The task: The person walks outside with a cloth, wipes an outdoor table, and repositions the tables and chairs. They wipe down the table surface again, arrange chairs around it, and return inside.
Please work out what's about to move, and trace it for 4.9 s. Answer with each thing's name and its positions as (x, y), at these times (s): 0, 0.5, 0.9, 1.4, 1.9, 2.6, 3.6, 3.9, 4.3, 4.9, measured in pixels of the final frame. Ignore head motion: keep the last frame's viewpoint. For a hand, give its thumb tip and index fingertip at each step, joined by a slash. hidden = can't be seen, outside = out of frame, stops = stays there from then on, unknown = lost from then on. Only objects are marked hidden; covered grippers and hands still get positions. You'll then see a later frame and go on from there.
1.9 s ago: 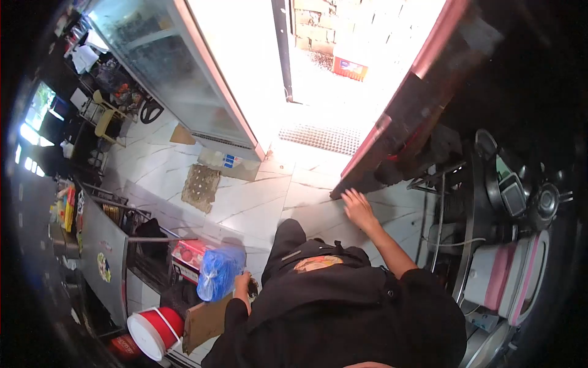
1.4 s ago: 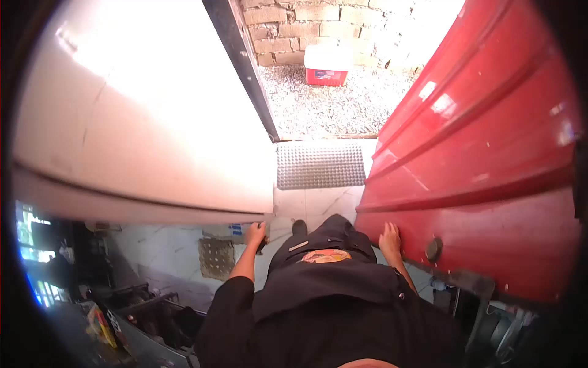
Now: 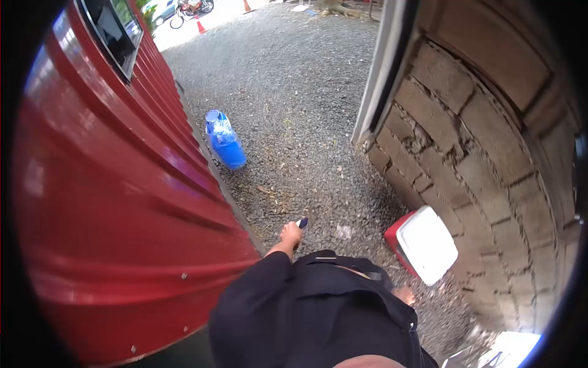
patterned cleaning cloth: (301, 228) (279, 157) (257, 103) (239, 60) (231, 49) (217, 27) (188, 28) (179, 30) (167, 39) (152, 44)
left hand: (304, 230)/(297, 229) (278, 152)/(272, 156) (254, 151)/(248, 161) (241, 55)/(234, 60) (233, 46)/(228, 51) (215, 25)/(213, 28) (185, 27)/(186, 30) (176, 30)/(177, 32) (163, 39)/(166, 40) (149, 44)/(151, 45)
right hand: (398, 289)/(402, 286) (385, 167)/(385, 170) (301, 67)/(300, 69) (316, 74)/(315, 76) (282, 29)/(282, 31) (260, 22)/(260, 23) (217, 19)/(217, 20) (206, 22)/(206, 23) (185, 28)/(185, 29) (177, 33)/(177, 33)

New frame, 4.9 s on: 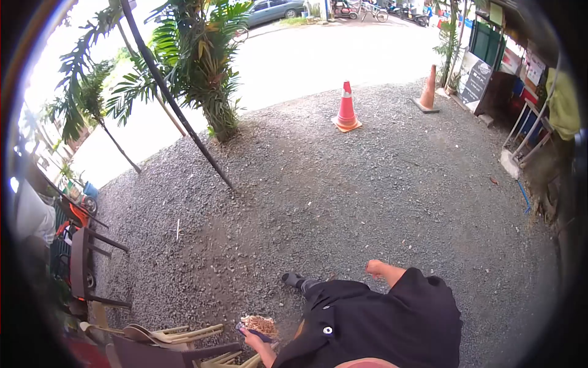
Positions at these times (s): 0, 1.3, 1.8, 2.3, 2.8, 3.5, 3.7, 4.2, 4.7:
patterned cleaning cloth: (258, 328) (149, 311) (109, 306) (107, 331) (90, 284) (80, 254) (75, 252) (73, 238) (85, 230)
left hand: (240, 328)/(251, 326) (140, 314)/(148, 313) (104, 308)/(110, 308) (103, 336)/(108, 337) (88, 284)/(91, 286) (78, 291)/(79, 293) (78, 296)/(79, 298) (77, 299)/(82, 303) (81, 301)/(85, 302)
right hand: (369, 270)/(370, 274) (214, 257)/(215, 257) (158, 255)/(161, 255) (112, 289)/(113, 292) (88, 280)/(91, 283) (79, 250)/(80, 250) (74, 248)/(75, 248) (71, 233)/(73, 234) (84, 228)/(85, 231)

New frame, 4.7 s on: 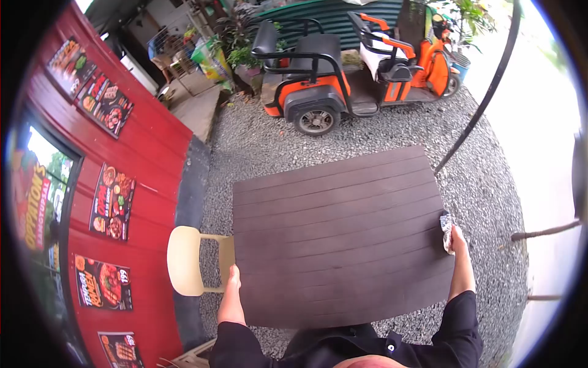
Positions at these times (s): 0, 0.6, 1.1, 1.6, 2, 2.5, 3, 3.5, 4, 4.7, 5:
patterned cleaning cloth: (447, 232) (501, 291) outside outside (371, 352) (361, 363) (370, 358) (380, 357) (396, 353) (393, 364) (402, 361)
brown slatted plastic table: (340, 239) (399, 255) (427, 284) (404, 265) (384, 250) (375, 264) (380, 265) (384, 264) (399, 258) (403, 267) (408, 263)
left hand: (232, 264)/(240, 267) (273, 232)/(283, 233) (390, 194)/(396, 203) (393, 154)/(393, 160) (363, 147)/(358, 151) (356, 152)/(349, 157) (359, 150)/(351, 152) (358, 147)/(350, 148) (377, 144)/(368, 149) (396, 157)/(386, 162) (398, 154)/(387, 158)
right hand: (451, 225)/(446, 229) (508, 289)/(502, 291) outside outside (384, 357)/(382, 353) outside/(374, 365) (381, 367)/(377, 365) (389, 365)/(390, 359) (407, 360)/(401, 360) outside (411, 367)/(408, 364)

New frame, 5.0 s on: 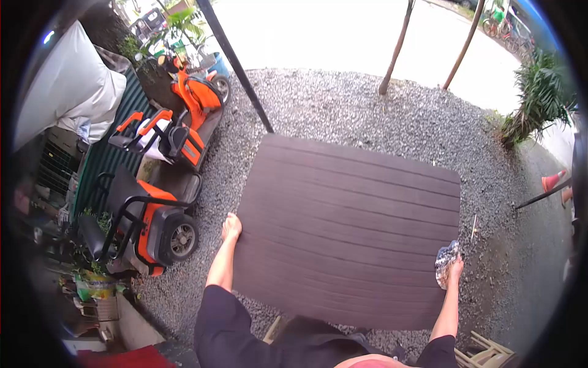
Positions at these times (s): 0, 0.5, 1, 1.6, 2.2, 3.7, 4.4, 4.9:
patterned cleaning cloth: (447, 264) (447, 270) (390, 248) (421, 187) (404, 177) (288, 255) (259, 267) (405, 327)
left hand: (229, 212)/(231, 222) (231, 212)/(232, 221) (371, 253)/(380, 245) (427, 196)/(429, 184) (412, 180)/(410, 171) (305, 253)/(291, 240) (270, 273)/(259, 259) (409, 343)/(417, 331)
right hand: (458, 256)/(454, 257) (462, 264)/(463, 268) (433, 295)/(444, 288) (424, 295)/(436, 285) (425, 294)/(437, 284) outside outside outside/(417, 366)

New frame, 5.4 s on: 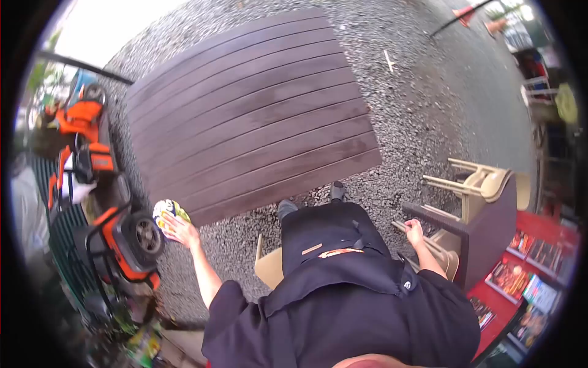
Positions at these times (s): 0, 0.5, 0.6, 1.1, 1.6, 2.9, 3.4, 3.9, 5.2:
patterned cleaning cloth: (171, 219) (360, 115) (356, 104) (336, 144) hidden hidden hidden hidden hidden
stack of beige plastic chairs: (478, 184) (478, 184) (478, 184) (478, 184) (478, 184) (481, 186) (480, 188) (486, 179) (502, 153)
left hand: (180, 217)/(167, 213) (392, 134)/(393, 118) (389, 120)/(391, 105) (390, 133)/(383, 112) (477, 152)/(487, 146) (519, 173)/(511, 166) (513, 173)/(511, 172) (513, 163)/(510, 161) (521, 128)/(518, 129)
right hand: (409, 229)/(408, 226) (418, 255)/(419, 253) (421, 258)/(421, 256) (394, 267)/(394, 266) (432, 245)/(436, 245) (496, 197)/(495, 195) (494, 195)/(492, 195) (501, 183)/(500, 183) (507, 164)/(506, 163)

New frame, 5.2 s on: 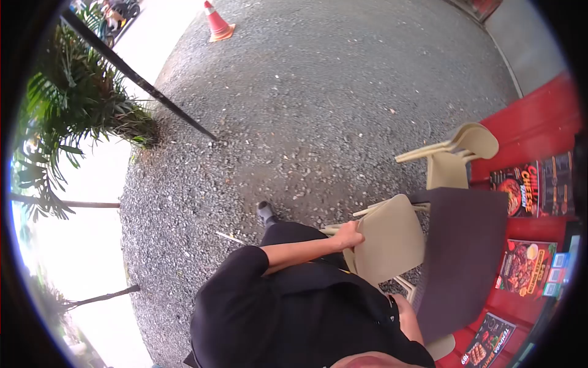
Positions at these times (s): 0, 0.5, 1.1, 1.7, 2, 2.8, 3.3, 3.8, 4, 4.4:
dark brown plastic table: (462, 258) (462, 258) (462, 258) (462, 258) (462, 258) (462, 258) (459, 270) (457, 266) (461, 271) (470, 290)
stack of beige plastic chairs: (384, 244) (277, 145) (225, 76) (231, 83) (231, 83) hidden hidden hidden hidden hidden
left hand: (361, 237)/(362, 229) (226, 139)/(232, 134) (182, 88)/(183, 87) (219, 125)/(217, 129) (266, 128)/(267, 130) (440, 190)/(438, 187) (478, 186)/(467, 186) (478, 188)/(469, 187) (481, 183)/(473, 180) (505, 184)/(498, 179)
right hand: (386, 295)/(381, 298) (322, 192)/(331, 198) (253, 87)/(256, 91) (285, 200)/(285, 203) (258, 265)/(251, 264) (366, 346)/(366, 350) (443, 346)/(436, 348) (447, 340)/(436, 343) (453, 343)/(441, 346) outside

